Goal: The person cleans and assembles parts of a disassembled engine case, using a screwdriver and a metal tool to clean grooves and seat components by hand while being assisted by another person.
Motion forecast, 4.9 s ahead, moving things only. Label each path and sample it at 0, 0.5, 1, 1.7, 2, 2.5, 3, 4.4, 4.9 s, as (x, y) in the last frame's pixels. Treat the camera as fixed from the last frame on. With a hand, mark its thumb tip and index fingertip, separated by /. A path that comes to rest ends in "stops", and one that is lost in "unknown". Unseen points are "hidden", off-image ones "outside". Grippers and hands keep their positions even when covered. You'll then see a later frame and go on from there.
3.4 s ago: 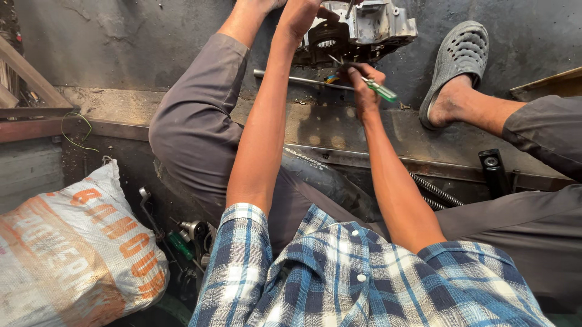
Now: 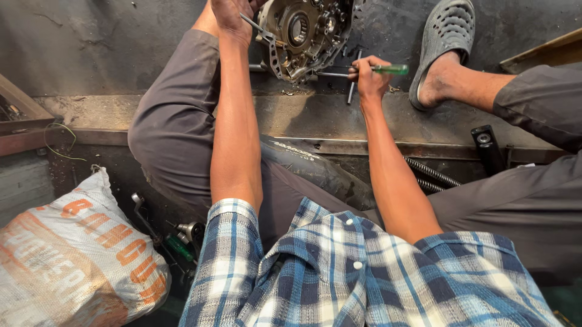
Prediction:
metal engine case half: hidden hidden hidden (308, 30) (309, 29) (309, 24) (314, 16) (318, 6) (320, 8)
green-handled screwdriver: (375, 69) (372, 82) (368, 84) (375, 81) (372, 82) (394, 58) (408, 19) outside (423, 9)
right hand: (362, 59)/(355, 61) (360, 69)/(356, 71) (356, 72)/(352, 77) (359, 69)/(357, 69) (351, 73)/(352, 69) (374, 46)/(374, 47) (387, 11)/(387, 10) outside outside

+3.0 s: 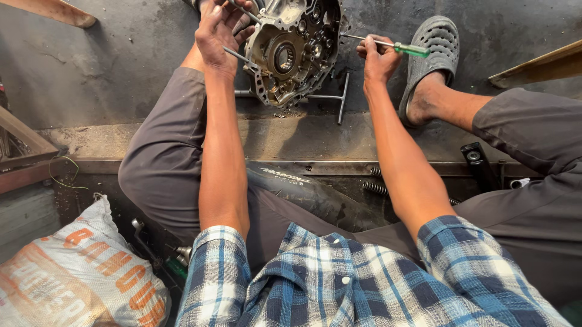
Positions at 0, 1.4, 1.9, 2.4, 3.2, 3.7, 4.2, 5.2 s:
metal engine case half: (294, 51) (296, 43) (298, 45) (298, 43) (295, 50) hidden hidden (329, 43)
green-handled screwdriver: (389, 45) (389, 3) (403, 35) (378, 57) (375, 85) (362, 105) (341, 112) (340, 106)
left hand: (216, 10)/outside (223, 5)/outside (226, 2)/outside (225, 4)/outside (224, 8)/outside unknown
right hand: (369, 38)/(368, 37) outside (381, 22)/(382, 20) (363, 42)/(363, 40) (353, 74)/(351, 74) (340, 93)/(339, 93) (326, 99)/(326, 105) (324, 100)/(323, 101)

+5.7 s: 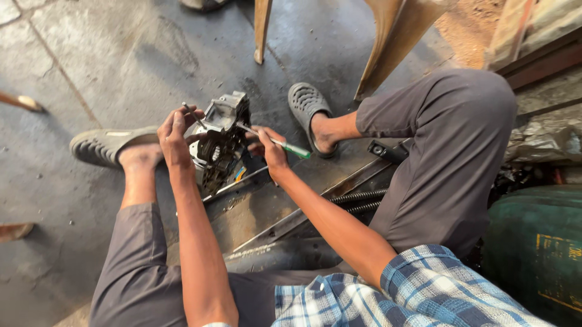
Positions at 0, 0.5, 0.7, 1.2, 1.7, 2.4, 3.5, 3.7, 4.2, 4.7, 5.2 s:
metal engine case half: (221, 141) (216, 143) (215, 149) (227, 160) (233, 155) (244, 141) (212, 132) (212, 134) (206, 136) (203, 159) (205, 165)
green-handled screwdriver: (276, 142) (247, 104) (237, 106) (260, 112) (250, 115) (221, 107) (219, 86) (240, 95) (272, 119) (256, 127) (247, 133)
left hand: (179, 112)/(192, 106) (188, 101)/(197, 90) (197, 103)/(200, 89) (225, 102)/(205, 80) (242, 103)/(195, 77) (201, 106)/(175, 96) (229, 131)/(165, 108) (216, 120)/(167, 108) (159, 138)/(133, 128) (146, 139)/(143, 137) (122, 152)/(125, 150)
right hand: (261, 132)/(253, 130) (227, 90)/(217, 85) (218, 94)/(207, 90) (240, 94)/(228, 89) (237, 92)/(224, 84) (204, 81)/(197, 73) (185, 96)/(186, 94) (199, 99)/(199, 97) (259, 102)/(249, 100) (243, 113)/(231, 116) (225, 125)/(216, 127)

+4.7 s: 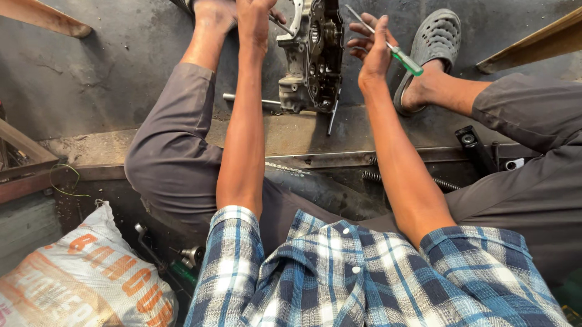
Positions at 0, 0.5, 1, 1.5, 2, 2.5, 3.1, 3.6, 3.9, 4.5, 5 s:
green-handled screwdriver: (388, 45) (382, 47) (358, 59) (375, 51) (370, 47) (383, 56) (380, 45) (381, 49) (391, 44) (378, 50) (389, 43)
right hand: (388, 21)/(368, 17) (366, 23)/(353, 20) (340, 44)/(330, 39) (346, 41)/(336, 42) (343, 47)/(331, 48) (361, 40)/(352, 38) (348, 50)/(342, 47) (348, 56)/(344, 52) (357, 48)/(354, 43) (344, 56)/(341, 52) (354, 45)/(354, 42)

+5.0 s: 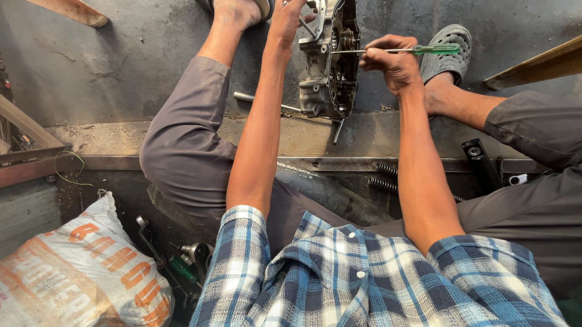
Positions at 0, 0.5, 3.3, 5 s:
green-handled screwdriver: (402, 50) (392, 59) (381, 88) (393, 56)
right hand: (367, 50)/(367, 47) (360, 63)/(361, 58) (360, 92)/(361, 91) (376, 68)/(379, 65)

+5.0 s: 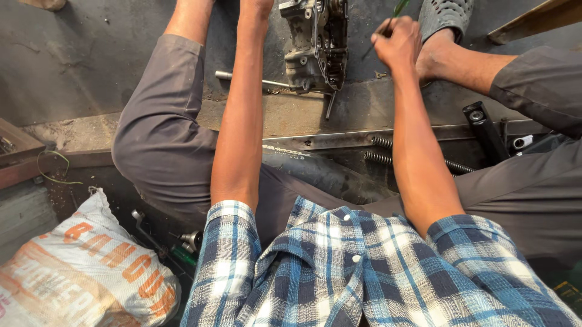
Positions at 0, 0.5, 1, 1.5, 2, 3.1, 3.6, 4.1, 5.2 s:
metal engine case half: hidden hidden hidden (313, 33) (314, 28) (313, 27) (313, 29) (313, 28) (315, 18)
green-handled screwdriver: (388, 25) (401, 36) (385, 48) (375, 52) (368, 55) (358, 63) (358, 64) (365, 57) (357, 39)
right hand: (370, 40)/(373, 36) (376, 39)/(376, 39) (373, 31)/(370, 26) (369, 36)/(365, 28) (362, 40)/(358, 30) (355, 51)/(352, 38) (356, 49)/(352, 39) (357, 42)/(357, 30) (354, 20)/(354, 4)

